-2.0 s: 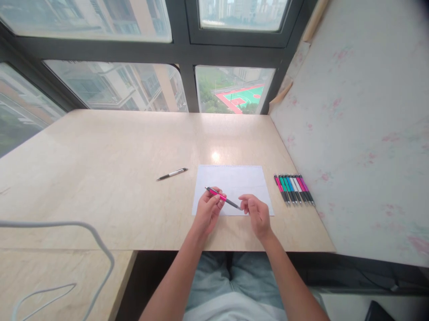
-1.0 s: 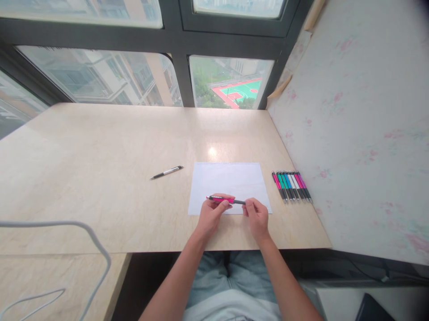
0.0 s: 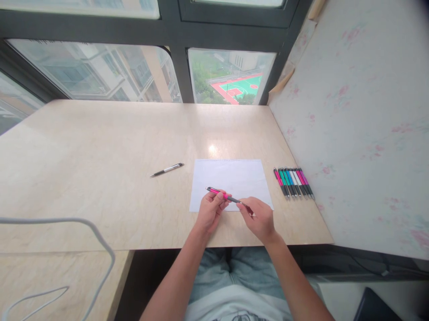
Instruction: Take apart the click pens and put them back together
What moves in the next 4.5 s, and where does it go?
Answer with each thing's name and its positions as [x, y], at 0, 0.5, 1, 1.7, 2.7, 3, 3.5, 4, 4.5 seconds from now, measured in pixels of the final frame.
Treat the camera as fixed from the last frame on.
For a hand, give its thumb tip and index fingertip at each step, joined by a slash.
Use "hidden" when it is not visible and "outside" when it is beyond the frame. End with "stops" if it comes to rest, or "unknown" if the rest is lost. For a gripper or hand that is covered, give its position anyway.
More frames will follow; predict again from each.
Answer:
pink pen barrel: [219, 193] [223, 196] [224, 196] [220, 196] [217, 193] [214, 192] [206, 189] [213, 190] [216, 191]
black pen grip with tip: [235, 200] [242, 199] [244, 199] [240, 199] [245, 196] [249, 194] [249, 190] [253, 176] [254, 177]
thin ink refill: hidden hidden hidden hidden [234, 195] [232, 193] [222, 185] [231, 187] [235, 188]
left hand: [224, 193]/[224, 193] [231, 197]/[231, 196] [232, 197]/[233, 195] [228, 196]/[229, 195] [222, 193]/[223, 192] [218, 192]/[218, 190] [208, 188]/[209, 187] [217, 189]/[216, 187] [220, 190]/[221, 188]
right hand: [240, 205]/[237, 207] [249, 201]/[245, 203] [246, 202]/[246, 199] [250, 198]/[247, 209] [254, 199]/[252, 196] [259, 198]/[259, 193] [256, 196]/[257, 192] [257, 181]/[257, 180] [256, 184]/[257, 183]

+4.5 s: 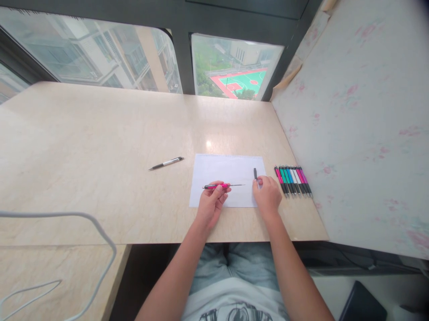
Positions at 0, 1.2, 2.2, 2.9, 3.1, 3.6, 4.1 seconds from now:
thin ink refill: [237, 185] [236, 184] [235, 187] [241, 197] [241, 196] [245, 177] [244, 176]
left hand: [222, 186]/[222, 184] [222, 187]/[222, 184] [222, 186]/[220, 184] [231, 193]/[232, 191] [224, 189]/[224, 187] [221, 187]/[221, 185] [222, 186]/[222, 185]
right hand: [257, 181]/[257, 180] [252, 182]/[250, 178] [253, 180]/[252, 181] [244, 200]/[240, 201] [251, 200]/[248, 202] [250, 184]/[250, 189] [249, 182]/[248, 187]

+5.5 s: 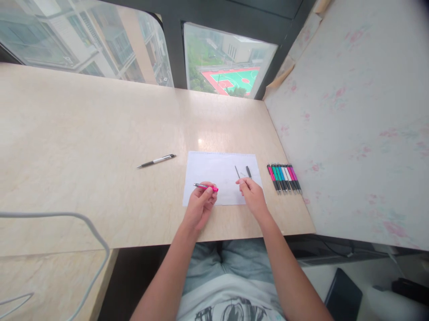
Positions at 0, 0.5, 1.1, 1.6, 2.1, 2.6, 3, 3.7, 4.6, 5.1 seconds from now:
pink pen barrel: [206, 187] [208, 188] [208, 188] [219, 192] [222, 191] [224, 192] [221, 176] [223, 169] [224, 175] [224, 175]
small metal spring: [237, 183] [233, 170] [231, 169] [234, 177] stops
left hand: [213, 188]/[213, 187] [215, 190]/[214, 188] [215, 190]/[214, 188] [227, 196]/[226, 194] [232, 198]/[215, 176] [229, 198]/[221, 182] [225, 185]/[225, 170] [225, 174]/[224, 167] [233, 223]/[236, 223] [231, 223]/[233, 225]
right hand: [241, 181]/[236, 185] [236, 176]/[231, 172] [236, 176]/[229, 171] [234, 196]/[230, 193] [232, 201]/[228, 198] [234, 208]/[228, 203] [237, 210]/[227, 205] [236, 210]/[227, 206] [235, 209]/[235, 221] [234, 210]/[233, 220]

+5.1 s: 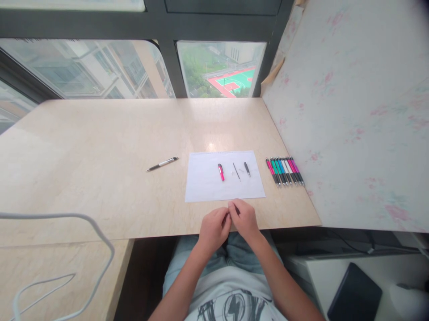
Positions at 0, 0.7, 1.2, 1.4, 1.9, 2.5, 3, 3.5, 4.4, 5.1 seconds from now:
pink pen barrel: [221, 172] [221, 172] [221, 182] [225, 191] [216, 188] [215, 188] [216, 188] [218, 188] [218, 189] [208, 189]
small metal spring: [232, 173] [232, 173] [232, 173] [232, 173] hidden hidden [229, 189] [232, 191] [229, 192] hidden
left hand: [229, 216]/[232, 218] [220, 204]/[222, 207] [218, 194]/[219, 190] [223, 190]/[225, 196] [216, 187]/[218, 188] [215, 188]/[217, 187] [216, 189]/[217, 187] [218, 189]/[219, 187] [218, 189]/[218, 187] [208, 189]/[210, 187]
right hand: [231, 204]/[231, 214] [222, 181]/[227, 176] [227, 189]/[227, 187] [231, 199]/[231, 198] [236, 174]/[236, 173] [232, 174]/[230, 176] [232, 188]/[232, 188] [233, 191]/[233, 190] [231, 194]/[230, 194] [217, 193]/[214, 194]

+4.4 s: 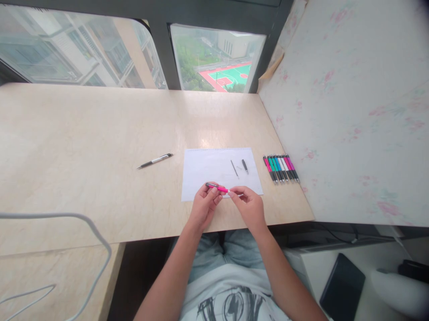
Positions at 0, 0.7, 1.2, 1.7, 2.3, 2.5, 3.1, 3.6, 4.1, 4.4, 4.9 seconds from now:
pink pen barrel: [218, 187] [208, 188] [206, 187] [210, 187] [214, 187] [214, 187] [211, 185] [213, 186] [217, 187] [216, 187] [211, 186]
thin ink refill: [235, 169] [235, 169] [235, 169] [235, 169] [232, 172] [240, 187] [238, 191] [232, 192] [234, 193] [234, 193] [230, 191]
left hand: [218, 188]/[217, 186] [207, 188]/[208, 186] [205, 188]/[207, 185] [209, 188]/[210, 185] [214, 188]/[214, 185] [214, 187]/[214, 185] [212, 188]/[212, 185] [214, 186]/[213, 184] [218, 189]/[217, 186] [218, 189]/[217, 186] [212, 187]/[212, 184]
right hand: [231, 192]/[230, 192] [218, 192]/[214, 193] [216, 193]/[212, 194] [241, 179]/[242, 176] [240, 180]/[238, 182] [252, 191]/[251, 189] [254, 195]/[251, 195] [243, 196]/[238, 197] [242, 194]/[241, 202] [241, 193]/[242, 203] [235, 194]/[236, 189]

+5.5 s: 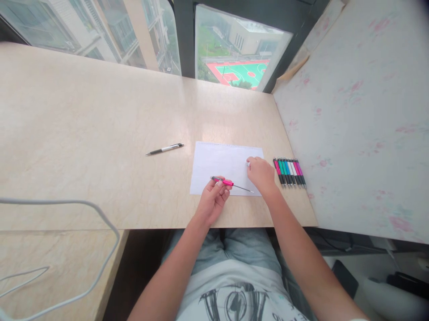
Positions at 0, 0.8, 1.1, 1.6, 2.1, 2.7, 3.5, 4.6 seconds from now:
black pen grip with tip: [256, 165] [256, 165] [256, 165] [256, 165] [256, 165] [256, 165] [255, 165] [265, 187]
small metal spring: [253, 175] [258, 190] [257, 189] [252, 189] [248, 191] [246, 190] hidden hidden
right hand: [251, 166]/[247, 163] [264, 189]/[263, 188] [263, 189]/[262, 187] [257, 191]/[255, 188] [250, 192]/[249, 191] [248, 192]/[247, 191] [255, 170]/[256, 167] [276, 192]/[275, 188]

